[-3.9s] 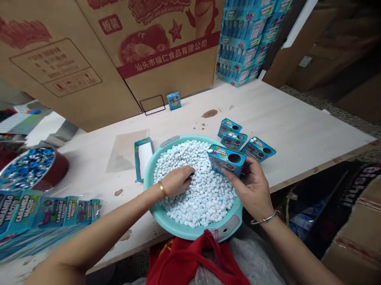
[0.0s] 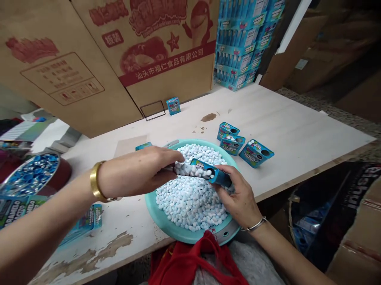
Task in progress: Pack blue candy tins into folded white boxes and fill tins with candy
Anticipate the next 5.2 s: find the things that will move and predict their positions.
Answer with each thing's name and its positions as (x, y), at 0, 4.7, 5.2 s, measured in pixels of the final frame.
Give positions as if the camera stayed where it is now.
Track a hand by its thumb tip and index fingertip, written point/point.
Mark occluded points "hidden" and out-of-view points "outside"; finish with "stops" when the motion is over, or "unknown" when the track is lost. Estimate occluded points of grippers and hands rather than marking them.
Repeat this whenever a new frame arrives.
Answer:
blue candy tin: (213, 173) (200, 134) (200, 134)
blue candy tin: hidden (277, 249) (222, 192)
narrow metal scoop: (186, 170) (203, 181) (177, 174)
left hand: (177, 175)/(179, 172) (199, 188)/(204, 184) (173, 185)/(177, 176)
right hand: (217, 182)/(215, 169) (296, 255)/(250, 211) (214, 204)/(223, 170)

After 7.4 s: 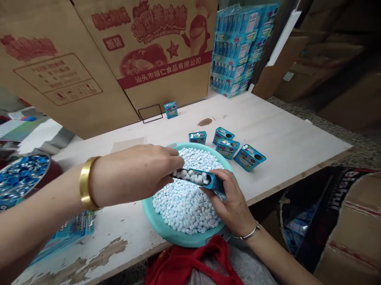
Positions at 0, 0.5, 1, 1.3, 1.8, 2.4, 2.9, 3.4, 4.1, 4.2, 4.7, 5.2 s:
blue candy tin: (206, 181) (221, 177) (230, 172) (215, 177) (210, 180) (229, 172) (216, 176) (213, 180) (228, 169) (229, 170) (209, 177) (212, 180)
narrow metal scoop: (189, 176) (168, 173) (187, 185) (182, 175) (197, 174) (190, 185) (181, 173) (186, 181) (190, 188) (190, 185) (192, 174) (184, 154)
left hand: (177, 178)/(173, 181) (161, 176)/(165, 176) (184, 190)/(187, 183) (172, 181)/(178, 176) (186, 175)/(183, 181) (188, 188)/(192, 185) (173, 179)/(179, 174) unknown
right hand: (209, 188)/(209, 173) (221, 185)/(228, 169) (228, 180)/(239, 165) (217, 186)/(218, 169) (212, 189)/(211, 171) (228, 180)/(240, 165) (217, 184)/(219, 167) (212, 188)/(211, 170) (228, 180)/(240, 165) (228, 180)/(239, 165) (211, 187)/(211, 169) (214, 189)/(221, 172)

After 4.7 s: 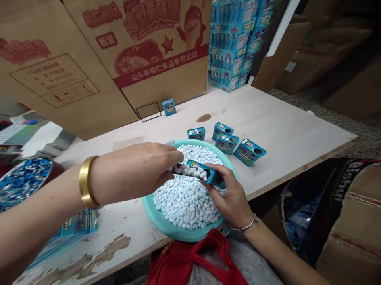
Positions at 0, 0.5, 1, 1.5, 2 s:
blue candy tin: (206, 173) (209, 176) (203, 186) (198, 205) (191, 220)
narrow metal scoop: (188, 171) (179, 151) (134, 172) stops
left hand: (174, 174)/(174, 174) (172, 164)/(170, 163) (188, 202)/(187, 170) (210, 245)/(211, 204) (194, 259)/(181, 198)
right hand: (209, 183)/(208, 165) (212, 185)/(217, 167) (206, 195)/(212, 177) (203, 212)/(207, 191) (198, 223)/(203, 201)

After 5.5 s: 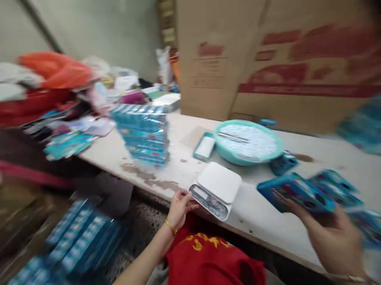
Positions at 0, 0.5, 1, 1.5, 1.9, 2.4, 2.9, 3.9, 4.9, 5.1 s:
blue candy tin: (296, 196) (305, 204) (315, 216) (291, 215) (222, 183) (216, 175) (226, 173) (260, 176) stops
white digital scale: (215, 190) (248, 189) (257, 185) (257, 185) (257, 185) (250, 190) (257, 193) (251, 192) stops
left hand: (195, 194)/(188, 197) (231, 198)/(220, 200) (249, 223)/(244, 219) (264, 219)/(264, 188) (224, 189)/(224, 177) (217, 180)/(215, 168) (227, 180)/(226, 167) (241, 162)/(237, 156) (212, 173)/(210, 174) (210, 173)/(208, 174)
right hand: (299, 204)/(310, 198) (301, 209)/(311, 206) (310, 218)/(322, 218) (288, 221)/(295, 211) (280, 218)/(279, 210) (268, 214)/(265, 211) (285, 222)/(274, 218) (303, 216)/(295, 217) (243, 146)/(249, 143) (242, 144)/(243, 141)

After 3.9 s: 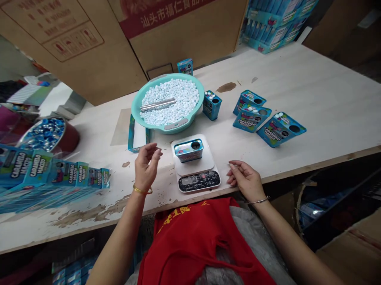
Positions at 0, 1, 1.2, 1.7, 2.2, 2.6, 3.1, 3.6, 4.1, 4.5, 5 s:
blue candy tin: (189, 150) (189, 150) (189, 150) (189, 150) (189, 150) (189, 150) (189, 150) (189, 150) (189, 150) (187, 148) (137, 160)
left hand: (162, 153)/(158, 146) (149, 176)/(151, 176) (149, 177)/(151, 176) (149, 177)/(151, 176) (150, 176)/(152, 175) (152, 176)/(153, 175) (152, 175)/(153, 174) (152, 175)/(154, 174) (152, 174)/(153, 173) (195, 158)/(194, 137) (138, 159)/(136, 151)
right hand: (230, 165)/(229, 163) (164, 124)/(168, 116) (162, 122)/(162, 117) (164, 121)/(166, 123) (191, 146)/(190, 148) (188, 137)/(192, 139) (182, 142)/(191, 147) (181, 140)/(191, 144) (191, 127)/(194, 132) (224, 146)/(218, 150) (232, 152)/(224, 156)

